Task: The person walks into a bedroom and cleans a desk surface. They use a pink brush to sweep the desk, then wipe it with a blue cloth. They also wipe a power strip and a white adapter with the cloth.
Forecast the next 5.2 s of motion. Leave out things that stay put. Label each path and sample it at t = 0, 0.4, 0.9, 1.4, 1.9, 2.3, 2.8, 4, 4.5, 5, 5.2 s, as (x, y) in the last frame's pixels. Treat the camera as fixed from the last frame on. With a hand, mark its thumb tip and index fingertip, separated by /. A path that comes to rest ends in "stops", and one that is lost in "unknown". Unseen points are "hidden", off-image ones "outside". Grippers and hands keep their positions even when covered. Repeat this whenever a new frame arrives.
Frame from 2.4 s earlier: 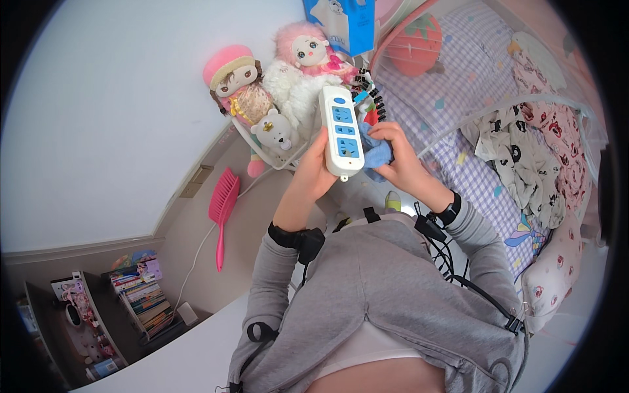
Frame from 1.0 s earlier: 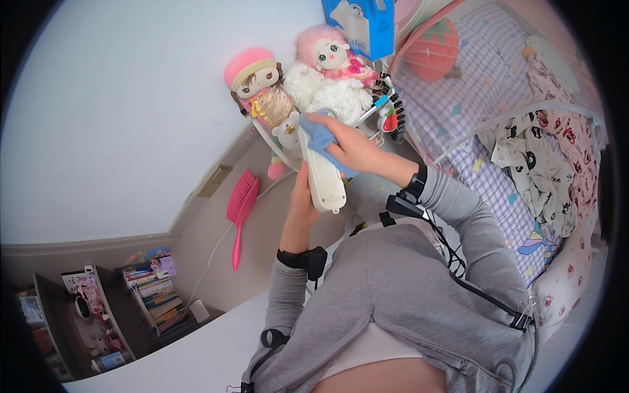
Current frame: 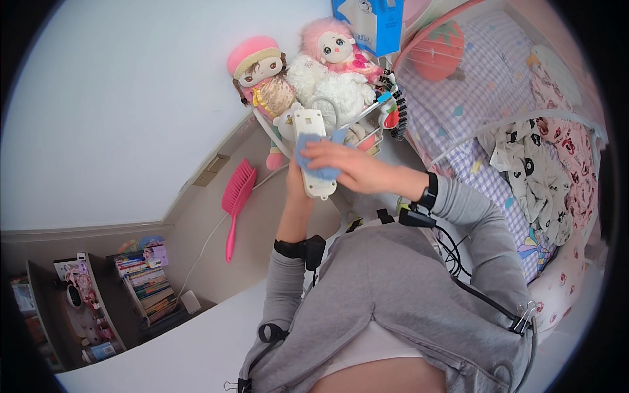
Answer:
white power strip: (314, 153) (318, 159) (331, 169) (335, 170) (331, 162) (329, 161) (329, 163) (334, 174) (335, 172) (341, 180) (343, 181)
blue cloth: (316, 155) (388, 180) (361, 189) (344, 140) (344, 170) (341, 183) (347, 194) (351, 153) (347, 161) (348, 138) (338, 185)
left hand: (287, 150)/(312, 138) (296, 155)/(324, 146) (308, 166)/(335, 156) (313, 165)/(340, 160) (308, 158)/(333, 151) (308, 158)/(332, 148) (308, 159)/(332, 151) (312, 168)/(338, 163) (313, 166)/(343, 165) (321, 171)/(348, 172) (324, 173)/(346, 175)
right hand: (336, 171)/(311, 165) (387, 180)/(371, 167) (354, 193)/(356, 168) (341, 146)/(351, 125) (343, 183)/(348, 161) (343, 191)/(345, 171) (346, 198)/(349, 178) (351, 162)/(357, 141) (348, 173)/(352, 152) (348, 145)/(352, 126) (339, 183)/(342, 167)

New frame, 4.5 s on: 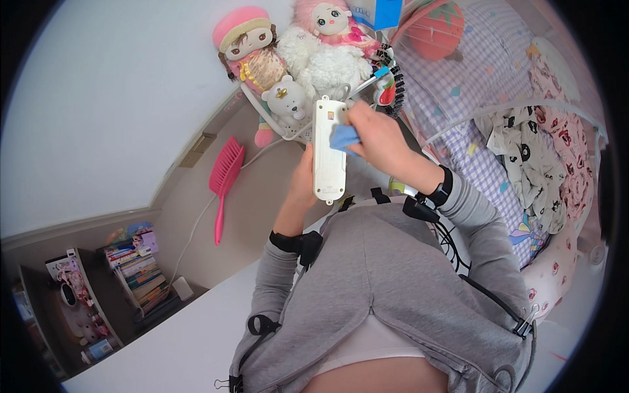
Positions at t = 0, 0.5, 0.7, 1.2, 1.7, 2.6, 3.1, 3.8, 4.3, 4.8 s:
white power strip: (329, 149) (335, 157) (337, 159) (340, 162) (339, 166) (319, 165) (323, 168) (332, 167) (339, 162) (346, 168)
blue cloth: (343, 138) (344, 112) (333, 162) (356, 121) (364, 139) (389, 116) (370, 134) (360, 135) (359, 140) (369, 160)
left hand: (306, 143)/(337, 141) (314, 148)/(343, 149) (317, 149)/(341, 152) (319, 156)/(344, 158) (318, 160)/(344, 163) (295, 155)/(329, 156) (300, 157)/(333, 160) (322, 162)/(331, 150) (336, 163)/(333, 140) (345, 170)/(339, 148)
right hand: (344, 150)/(349, 128) (343, 120)/(348, 100) (334, 161)/(337, 143) (351, 119)/(354, 99) (346, 125)/(343, 117) (386, 114)/(377, 96) (365, 131)/(353, 113) (352, 128)/(346, 114) (358, 145)/(353, 120) (364, 138)/(360, 122)

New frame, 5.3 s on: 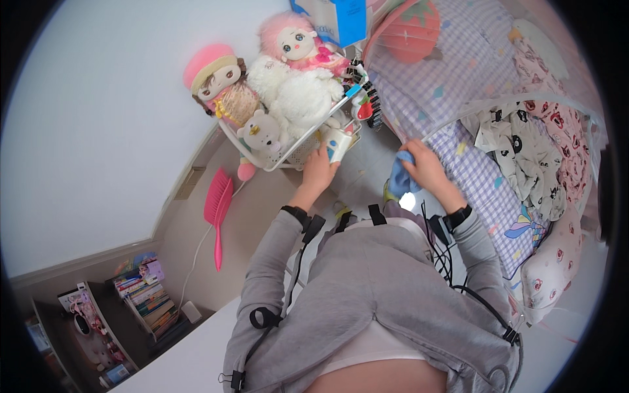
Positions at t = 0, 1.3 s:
blue cloth: (401, 174) (381, 171)
left hand: (338, 165)/(322, 143) (321, 164)/(312, 151)
right hand: (404, 161)/(403, 150) (382, 172)/(379, 161)

